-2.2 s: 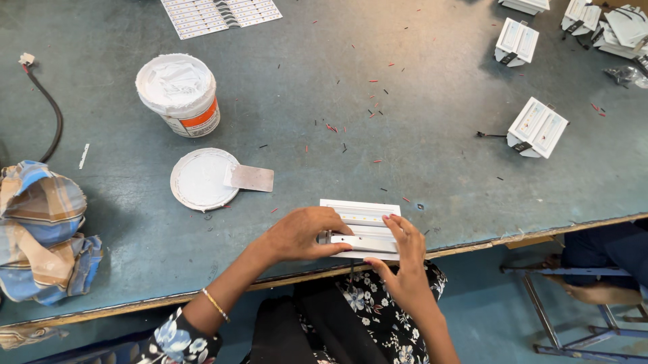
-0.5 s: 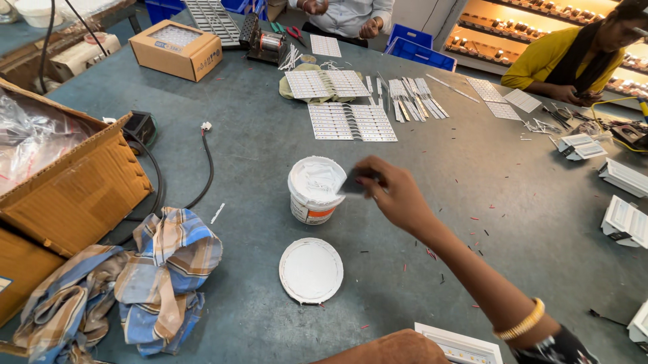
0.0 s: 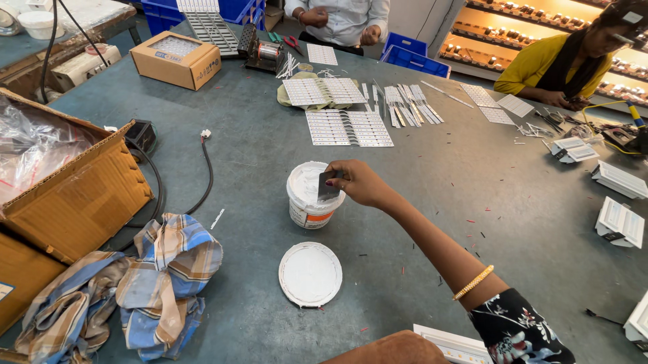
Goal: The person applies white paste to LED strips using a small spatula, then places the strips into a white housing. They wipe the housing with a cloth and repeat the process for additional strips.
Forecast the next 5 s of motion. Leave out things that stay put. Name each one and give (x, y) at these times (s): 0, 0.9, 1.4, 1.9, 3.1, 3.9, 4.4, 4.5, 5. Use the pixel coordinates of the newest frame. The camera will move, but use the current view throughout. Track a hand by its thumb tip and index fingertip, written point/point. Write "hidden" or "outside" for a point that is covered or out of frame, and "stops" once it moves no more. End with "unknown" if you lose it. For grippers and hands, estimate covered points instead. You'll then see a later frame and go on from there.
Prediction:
small flat metal spatula: (328, 186) (331, 179) (340, 180) hidden outside outside stops
right hand: (319, 181)/(318, 178) (324, 171)/(321, 164) (339, 168)/(351, 171) (329, 192)/(332, 184) outside outside outside outside outside

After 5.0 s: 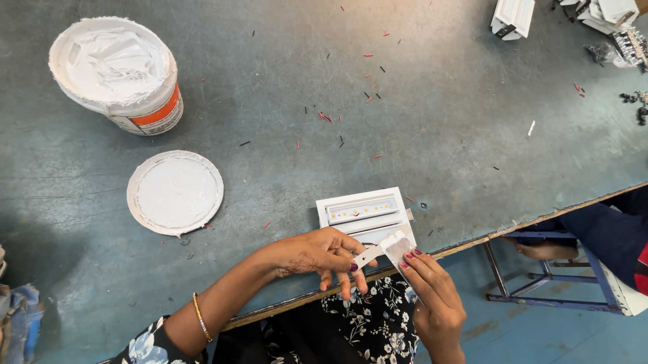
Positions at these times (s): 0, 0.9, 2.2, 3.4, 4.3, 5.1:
small flat metal spatula: (398, 249) (400, 247) (407, 231) (404, 232) (388, 260) (383, 261)
left hand: (354, 265)/(374, 264) (357, 266)/(376, 264) (355, 263)/(375, 262) (356, 262)/(377, 259) (365, 262)/(388, 257) (359, 267)/(385, 258)
right hand: (421, 283)/(406, 261) (430, 271)/(410, 254) (441, 255)/(419, 236) (436, 259)/(415, 239) (410, 284)/(397, 271) (402, 289)/(390, 273)

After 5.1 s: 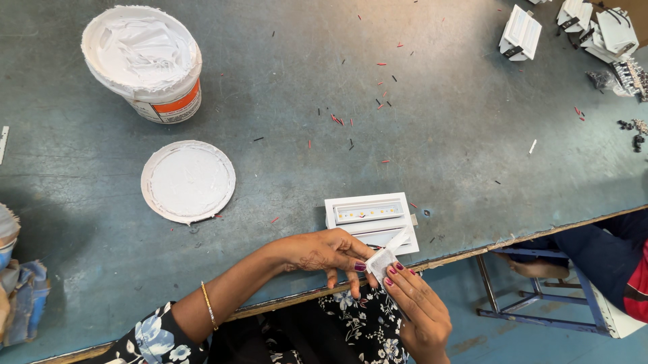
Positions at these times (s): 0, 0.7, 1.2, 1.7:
right hand: (399, 294)/(388, 277) (414, 285)/(397, 270) (419, 290)/(402, 273) (416, 292)/(400, 279)

